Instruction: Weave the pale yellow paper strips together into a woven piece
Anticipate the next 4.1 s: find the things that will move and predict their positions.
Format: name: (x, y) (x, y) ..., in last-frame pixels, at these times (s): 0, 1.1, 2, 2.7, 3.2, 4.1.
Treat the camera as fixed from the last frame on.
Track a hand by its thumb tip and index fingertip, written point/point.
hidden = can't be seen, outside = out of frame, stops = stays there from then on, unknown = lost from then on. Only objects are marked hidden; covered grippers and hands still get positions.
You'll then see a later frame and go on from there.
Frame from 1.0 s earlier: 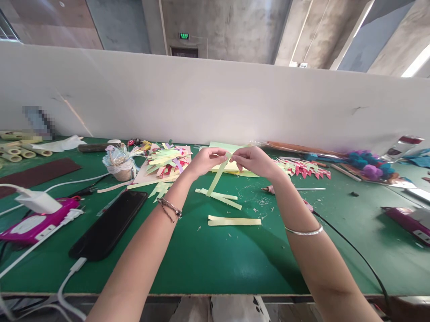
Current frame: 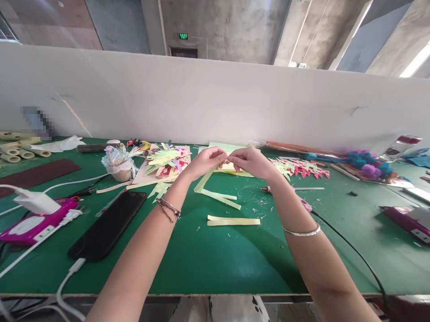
woven bunch of pale yellow and green paper strips: (210, 173) (190, 185) (195, 183) (191, 180) (190, 179) (193, 187)
pale green folded paper strip: (224, 200) (222, 200) (237, 183) (255, 140) (238, 153) (206, 162)
left hand: (231, 156)/(227, 161) (197, 177)/(198, 177) (194, 184)/(195, 185) (190, 181)/(190, 184) (188, 180)/(189, 181) (194, 186)/(198, 187)
right hand: (227, 158)/(234, 171) (236, 207)/(232, 205) (248, 188)/(244, 188) (259, 161)/(261, 166) (246, 168)/(248, 173) (212, 172)/(216, 178)

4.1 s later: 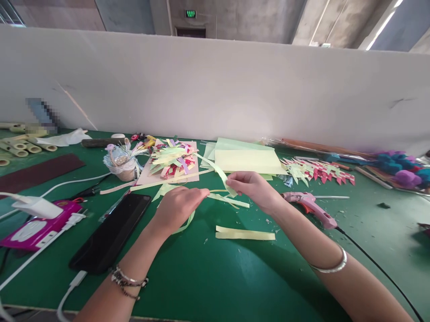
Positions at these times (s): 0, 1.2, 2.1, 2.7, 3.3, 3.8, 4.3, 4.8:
woven bunch of pale yellow and green paper strips: (202, 197) (215, 196) (210, 199) (210, 200) (209, 200) (211, 201) stops
pale green folded paper strip: (219, 173) (221, 197) (215, 197) (212, 195) (212, 197) (214, 199) (215, 203) (217, 205)
left hand: (203, 196)/(207, 197) (210, 199)/(212, 198) (214, 199)/(207, 198) stops
right hand: (225, 181)/(228, 188) (223, 193)/(217, 198) (218, 194)/(216, 200) (216, 200)/(208, 195) (220, 195)/(215, 204) (223, 195)/(216, 203) stops

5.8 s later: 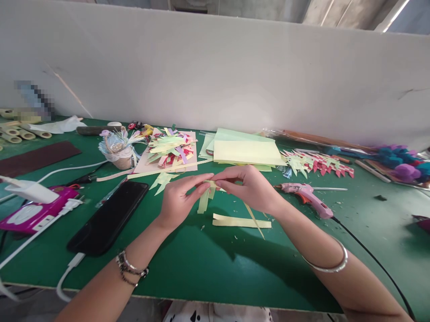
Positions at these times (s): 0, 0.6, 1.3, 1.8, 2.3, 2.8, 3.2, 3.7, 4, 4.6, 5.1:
woven bunch of pale yellow and green paper strips: (208, 190) (208, 190) (206, 188) (194, 177) (191, 175) (181, 172) (183, 171) (184, 166) (194, 176) (201, 182) (201, 180)
pale green folded paper strip: hidden hidden hidden (212, 190) (214, 183) (231, 177) (236, 175) (243, 151) (242, 158) (235, 164) (240, 162)
left hand: (208, 184)/(215, 178) (210, 185)/(214, 189) (204, 180)/(207, 182) (187, 169)/(190, 170) (185, 164)/(186, 166) (175, 155)/(177, 160) (177, 157)/(178, 162) (181, 161)/(182, 164) (193, 167)/(192, 168) (200, 174)/(200, 176) (200, 173)/(200, 176)
right hand: (218, 182)/(207, 188) (216, 186)/(206, 189) (219, 171)/(209, 167) (224, 195)/(220, 191) (222, 188)/(224, 190) (226, 169)/(230, 168) (232, 167)/(226, 163) (236, 158)/(234, 167) (241, 151)/(235, 164) (233, 162)/(234, 174) (240, 152)/(230, 163)

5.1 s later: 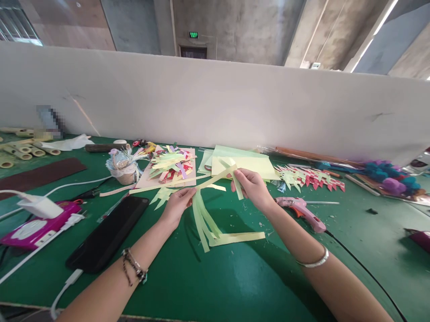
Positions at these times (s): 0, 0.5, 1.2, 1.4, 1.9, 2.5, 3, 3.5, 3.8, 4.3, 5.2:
woven bunch of pale yellow and green paper strips: (200, 195) (197, 192) (195, 191) (195, 191) (196, 190) (195, 190) (195, 189) (191, 188) stops
pale green folded paper strip: (235, 178) (238, 175) (238, 176) (235, 180) (236, 174) (238, 166) stops
left hand: (199, 188)/(199, 190) (195, 187)/(196, 187) (193, 184)/(192, 184) (192, 183)/(192, 184) (192, 183)/(192, 186) (192, 183)/(192, 184) (191, 183)/(191, 184) (187, 181)/(188, 181) stops
right hand: (235, 169)/(226, 179) (238, 168)/(230, 177) (237, 170)/(233, 179) (230, 177)/(230, 183) (233, 172)/(230, 179) (239, 169)/(232, 178) stops

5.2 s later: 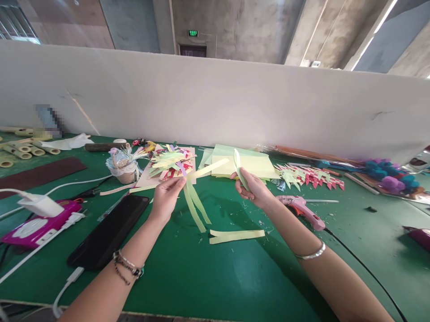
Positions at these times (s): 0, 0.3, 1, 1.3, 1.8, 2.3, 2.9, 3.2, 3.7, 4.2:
right hand: (240, 168)/(231, 177) (239, 168)/(231, 179) (239, 168)/(231, 179) (239, 169)/(230, 180) (239, 168)/(229, 180) (239, 169)/(230, 180) (239, 169)/(230, 181) (237, 171)/(231, 181) (239, 169)/(235, 178) (242, 166)/(241, 177)

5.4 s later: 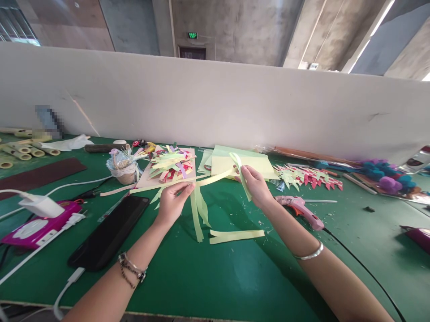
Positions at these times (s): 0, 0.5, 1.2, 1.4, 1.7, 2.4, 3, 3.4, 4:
left hand: (195, 186)/(195, 190) (195, 186)/(195, 190) (191, 183)/(192, 184) (189, 182)/(190, 182) (187, 181)/(189, 182) stops

